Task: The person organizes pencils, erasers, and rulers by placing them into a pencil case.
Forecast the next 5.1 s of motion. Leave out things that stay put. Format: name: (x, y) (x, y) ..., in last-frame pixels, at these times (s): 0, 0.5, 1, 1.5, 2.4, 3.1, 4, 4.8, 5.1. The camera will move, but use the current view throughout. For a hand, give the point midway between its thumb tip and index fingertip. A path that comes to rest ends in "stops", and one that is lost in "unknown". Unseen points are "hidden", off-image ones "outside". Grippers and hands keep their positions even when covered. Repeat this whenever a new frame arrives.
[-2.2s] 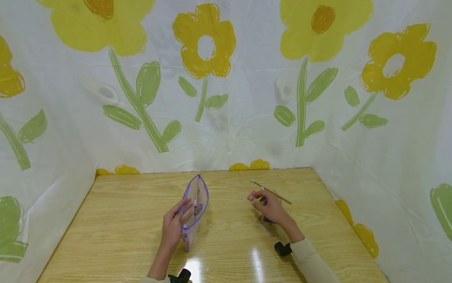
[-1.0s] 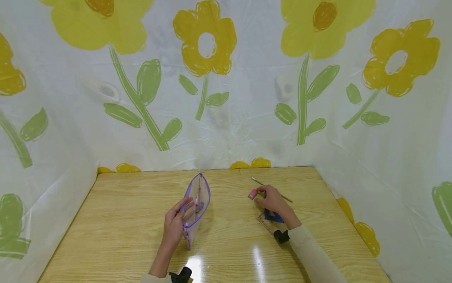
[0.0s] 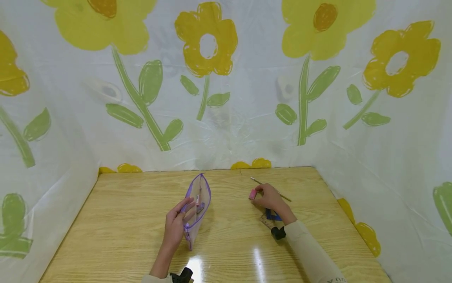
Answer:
pink eraser: (253, 194) (253, 195) (250, 195) (240, 193) (215, 191) (205, 199) hidden hidden hidden
right hand: (252, 197) (252, 198) (249, 197) (238, 196) (212, 194) (203, 202) (204, 205) (232, 205) (250, 205)

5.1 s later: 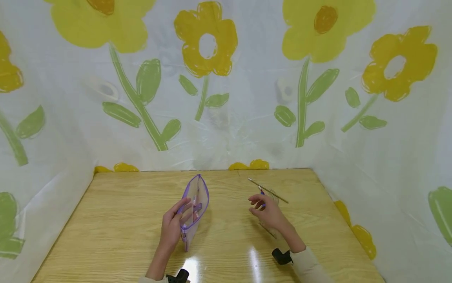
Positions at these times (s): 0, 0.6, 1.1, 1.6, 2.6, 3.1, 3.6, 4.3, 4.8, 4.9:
red pencil: (261, 190) (261, 190) (273, 206) (273, 209) (275, 211) (272, 210) (262, 211) (247, 208) (239, 202) (238, 200)
right hand: (248, 206) (267, 203) (267, 203) (268, 204) (269, 205) (268, 203) (258, 200) (246, 199) (239, 194) (237, 192)

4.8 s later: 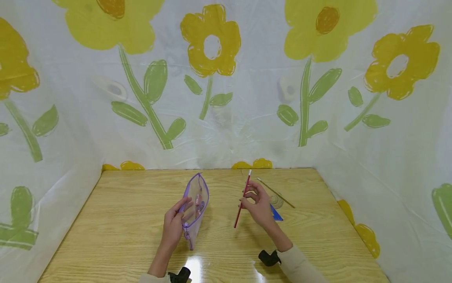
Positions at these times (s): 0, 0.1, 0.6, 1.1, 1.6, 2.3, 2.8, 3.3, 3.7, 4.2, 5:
red pencil: (242, 199) (241, 197) (227, 185) (218, 180) (212, 183) (205, 188) (202, 192) (200, 194) (198, 201) (197, 204) (195, 198)
right hand: (242, 192) (240, 189) (227, 177) (219, 173) (212, 176) (204, 182) (200, 187) (198, 188) (198, 189) (197, 192) (223, 193)

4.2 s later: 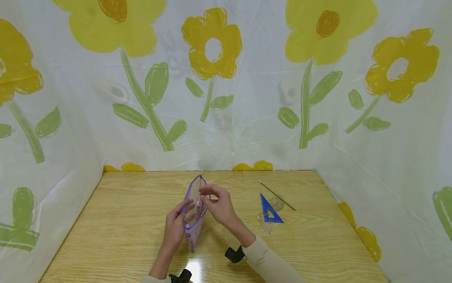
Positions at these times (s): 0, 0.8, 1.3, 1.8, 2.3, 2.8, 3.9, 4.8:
purple mesh pencil case: (196, 211) (190, 211) (187, 212) (192, 210) (192, 210) (194, 210) (203, 209) (202, 209)
left hand: (184, 207) (177, 208) (174, 210) (178, 207) (180, 208) (182, 207) (189, 204) (188, 205)
right hand: (198, 194) (223, 195) (245, 200) (259, 204) (267, 202) (272, 190) stops

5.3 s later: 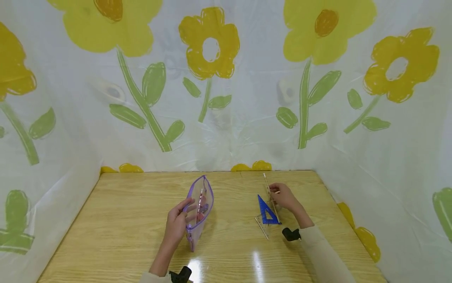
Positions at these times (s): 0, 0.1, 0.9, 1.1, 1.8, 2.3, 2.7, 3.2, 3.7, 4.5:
yellow pencil: (271, 198) (271, 198) (257, 200) (249, 194) (217, 190) (204, 200) (199, 200) (199, 201) (198, 204) (201, 208)
right hand: (268, 191) (268, 191) (256, 191) (248, 187) (219, 183) (200, 197) (196, 198) (195, 199) (200, 194) (244, 197)

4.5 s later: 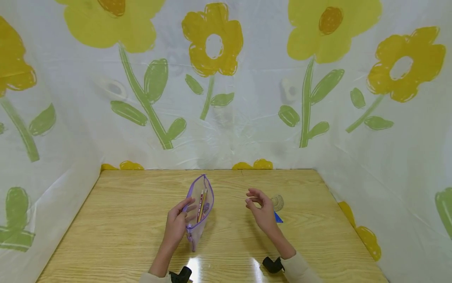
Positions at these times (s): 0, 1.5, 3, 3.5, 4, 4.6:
right hand: (245, 196) (265, 207) (266, 212) (266, 212) (265, 204) (262, 205)

